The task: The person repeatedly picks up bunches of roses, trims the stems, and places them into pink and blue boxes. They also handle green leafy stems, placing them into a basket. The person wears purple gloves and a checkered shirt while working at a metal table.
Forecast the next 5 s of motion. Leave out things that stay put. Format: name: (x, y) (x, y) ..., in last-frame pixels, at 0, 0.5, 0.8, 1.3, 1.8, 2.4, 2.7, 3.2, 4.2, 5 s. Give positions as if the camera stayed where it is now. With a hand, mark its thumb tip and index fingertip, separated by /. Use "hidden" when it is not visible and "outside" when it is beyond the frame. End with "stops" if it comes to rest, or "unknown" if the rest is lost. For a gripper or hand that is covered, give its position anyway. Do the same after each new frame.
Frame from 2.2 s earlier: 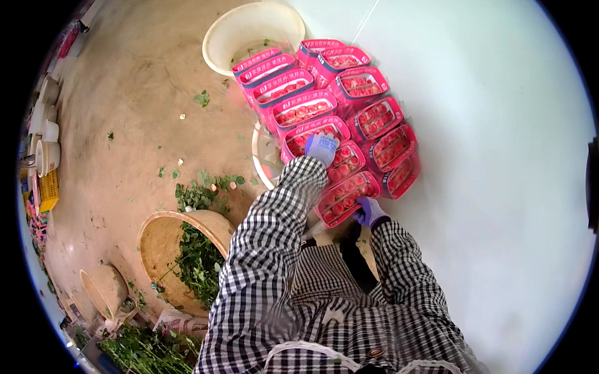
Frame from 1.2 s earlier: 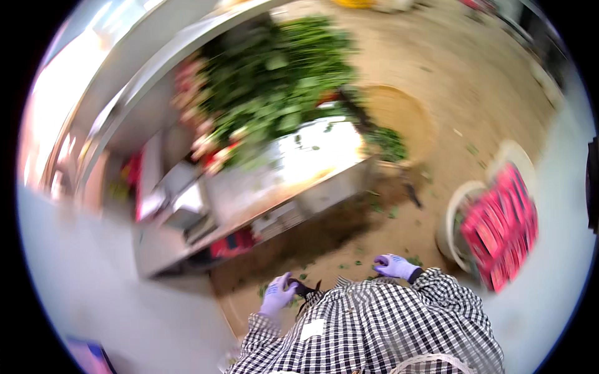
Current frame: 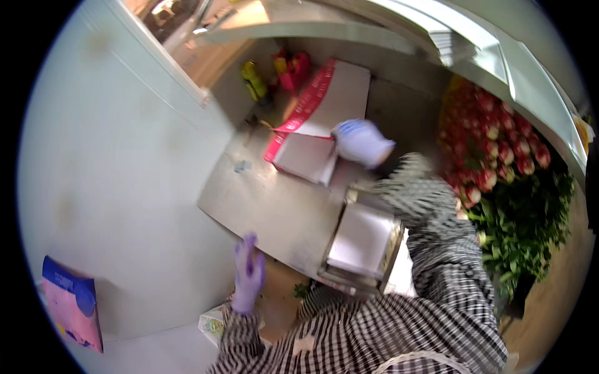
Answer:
pink and blue cardboard wrapper: (323, 108) (361, 246) (372, 243) (372, 251) (347, 265) (342, 260) (344, 254) (342, 256) (359, 234) (341, 262)
white cardboard divider strip: hidden hidden hidden (536, 64) (402, 166) (399, 168) (396, 162) (399, 160) (393, 159) (393, 159)
pink and cream rose: hidden hidden hidden hidden (438, 228) (438, 228) (438, 228) (458, 231) (327, 242) (336, 245)
pink and cream rose: hidden hidden hidden hidden (417, 224) (417, 224) (417, 224) (417, 224) (401, 225) (339, 235)
left hand: (263, 257)/(257, 238) (373, 254)/(383, 231) (363, 253)/(376, 229) (361, 251)/(375, 229) (348, 234)/(360, 221) (342, 225)/(349, 208) (343, 237)/(354, 220) (338, 236)/(351, 223) (321, 244)/(333, 235) (343, 238)/(345, 230)
right hand: (341, 147)/(345, 147) (379, 320)/(373, 292) (457, 4)/outside outside (384, 226)/(387, 228) (372, 221)/(383, 230) (440, 248)/(445, 242) (464, 247)/(468, 236) (416, 240)/(418, 234) (346, 258)/(350, 249)

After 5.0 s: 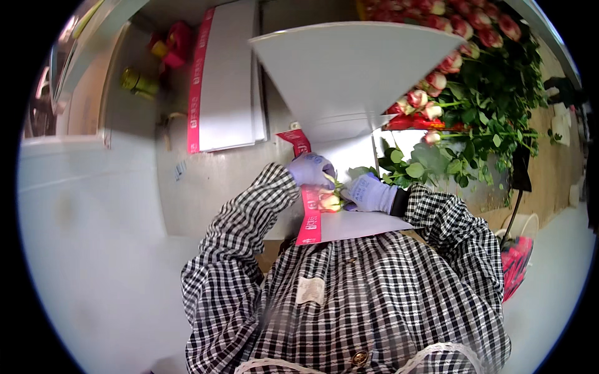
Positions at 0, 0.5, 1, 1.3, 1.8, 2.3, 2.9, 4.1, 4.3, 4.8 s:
pink and cream rose: (431, 137) (431, 137) (431, 137) (431, 137) (441, 129) (331, 171) (324, 176) (331, 177) (330, 179) (322, 180)
pink and cream rose: (432, 111) (432, 111) (432, 111) (432, 111) (432, 111) (432, 111) (429, 111) (333, 157) (326, 161) (320, 165)
pink and cream rose: hidden hidden hidden (432, 82) (432, 82) (432, 82) (432, 82) (432, 82) (432, 82) (432, 105)
left hand: (333, 188)/(330, 178) (334, 188)/(327, 180) (333, 194)/(331, 185) (330, 195)/(327, 182) (320, 195)/(317, 183) (331, 189)/(321, 155) (328, 188)/(329, 169) (333, 177)/(322, 150) (331, 177)/(316, 146) (323, 179)/(321, 155)
right hand: (348, 205)/(346, 194) (348, 204)/(347, 196) (347, 202)/(347, 198) (366, 197)/(363, 187) (465, 141)/(461, 131) (359, 175)/(350, 164) (440, 114)/(440, 101) (355, 164)/(353, 155) (346, 165)/(345, 159) (425, 126)/(422, 111)

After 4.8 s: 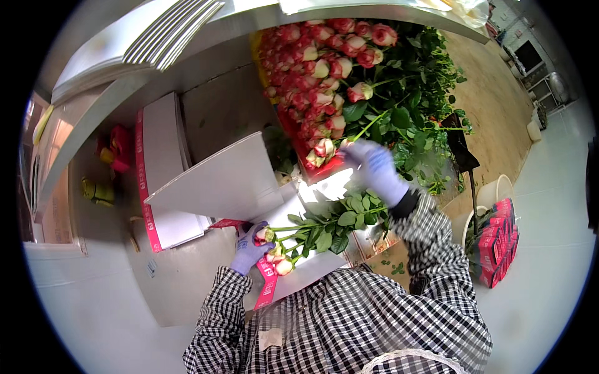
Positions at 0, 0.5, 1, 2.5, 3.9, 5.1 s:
pink and blue cardboard wrapper: (298, 276) (298, 276) (298, 276) (272, 231) (273, 245) (270, 231)
white cardboard divider strip: (234, 187) (234, 187) (234, 187) (294, 252) (293, 246) (289, 252)
pink and cream rose: (346, 148) (542, 132) (267, 217) hidden hidden hidden
pink and cream rose: (360, 92) (360, 92) (360, 92) (375, 132) (290, 265) (286, 273)
pink and cream rose: hidden hidden hidden (339, 126) (358, 202) (353, 112)
left hand: (272, 245)/(264, 224) (274, 235)/(264, 223) (277, 231)/(268, 230) (279, 267)/(280, 242) (292, 271)/(289, 253) (279, 271)/(277, 258)
right hand: (344, 171)/(338, 158) (486, 135)/(487, 118) (295, 216)/(279, 206) (363, 163)/(361, 142) (376, 213)/(363, 197) (379, 116)/(375, 101)

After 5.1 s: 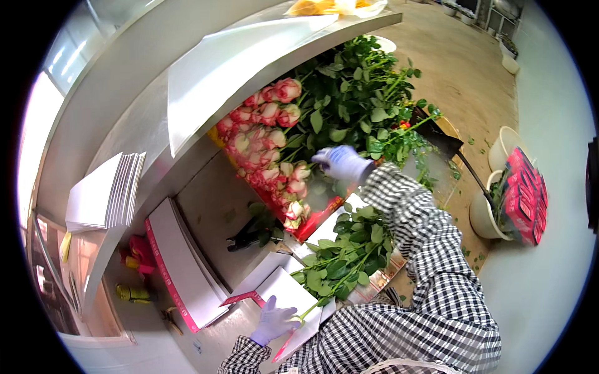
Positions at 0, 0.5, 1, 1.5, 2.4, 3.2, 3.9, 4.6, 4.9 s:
pair of pink and cream roses: (288, 102) (318, 92) (363, 152) (300, 330) (276, 301) (277, 299) (275, 300) (273, 297) (264, 296)
pink and cream rose: hidden hidden hidden hidden (274, 115) (274, 115) (286, 99) (384, 111) (281, 301)
left hand: (300, 323)/(297, 312) (302, 327)/(301, 315) (303, 322)/(301, 308) (306, 315)/(303, 302) (302, 316)/(291, 296) (301, 308)/(295, 300) (296, 315)/(293, 310) (297, 310)/(292, 303) (300, 306)/(279, 289)
right hand: (327, 161)/(319, 149) (331, 86)/(329, 67) (371, 97)/(363, 76) (329, 152)/(302, 112) (310, 296)/(302, 291) (318, 309)/(314, 305) (313, 92)/(311, 78) (382, 135)/(373, 102) (302, 291)/(298, 286)

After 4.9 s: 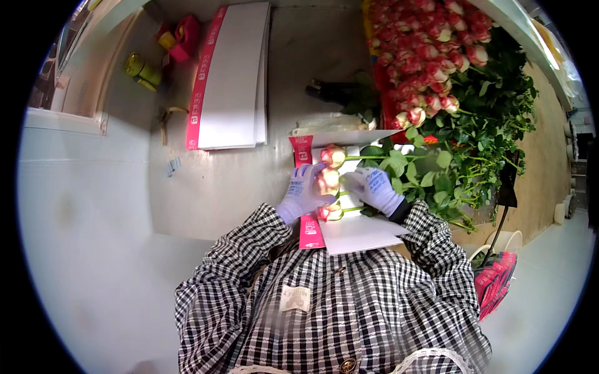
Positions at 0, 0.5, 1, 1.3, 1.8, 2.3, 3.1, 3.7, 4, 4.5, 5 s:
white cardboard divider strip: (358, 227) (358, 227) (358, 227) (358, 227) (358, 227) (358, 227) (358, 227) (358, 227) (358, 227) (358, 227) (339, 179)
pink and cream rose: (449, 104) (449, 104) (577, 138) (363, 190) (330, 170) (332, 161) (322, 168) (322, 171) (323, 174) (322, 162) hidden
pair of pink and cream roses: (333, 168) (333, 168) (333, 168) (333, 168) (333, 168) (333, 168) (347, 152) (327, 157) (322, 160) (323, 151) hidden
left hand: (333, 198)/(326, 165) (325, 202)/(322, 178) (326, 190)/(321, 177) (334, 189)/(325, 173) (335, 189)/(314, 163) (334, 187)/(316, 157) (332, 174)/(317, 160) (333, 178)/(315, 165) (333, 184)/(316, 169) (328, 171)/(300, 154) (331, 188)/(335, 163)
right hand: (351, 185)/(350, 177) (388, 167)/(389, 156) (568, 145)/(574, 138) (413, 197)/(405, 173) (360, 178)/(351, 165) (354, 173)/(352, 166) (382, 156)/(377, 141) (357, 166)/(346, 147) (350, 166)/(331, 152) (385, 237)/(366, 205) (354, 157)/(370, 165)

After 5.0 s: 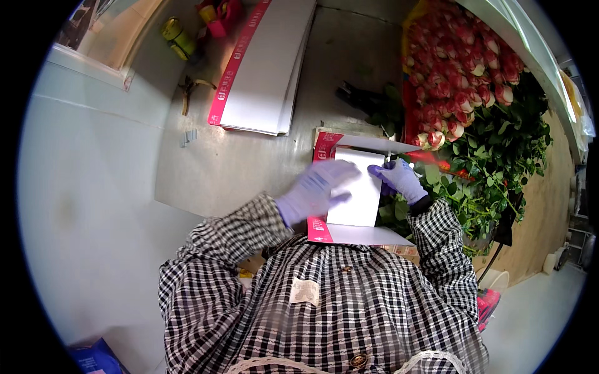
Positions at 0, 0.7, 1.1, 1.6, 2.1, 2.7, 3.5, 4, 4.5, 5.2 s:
pink and blue cardboard wrapper: (351, 201) (357, 183) (351, 196) (355, 188) (348, 190) (347, 194) (370, 223) (367, 224) (409, 223) (442, 199)
white cardboard divider strip: (356, 187) (344, 211) hidden hidden hidden hidden hidden hidden hidden hidden
black plier stapler: (358, 97) (358, 97) (358, 97) (359, 102) (410, 178) (402, 191) (324, 250) (341, 279) hidden hidden
left hand: (345, 194)/(353, 171) (355, 174)/(361, 163) (366, 175)/(362, 153) (362, 229)/(359, 190) (361, 230)/(360, 195) (350, 226)/(352, 196) (358, 224)/(364, 212) (336, 225)/(332, 221) (396, 304)/(398, 296) (425, 220)/(418, 208)
right hand: (370, 168)/(383, 179) (354, 222)/(352, 202) (354, 180)/(360, 168) (361, 111)/(372, 91) (429, 194)/(427, 161) (415, 206)/(413, 186) (313, 248)/(313, 244) (335, 287)/(350, 276) (418, 229)/(415, 221) (461, 243)/(458, 240)

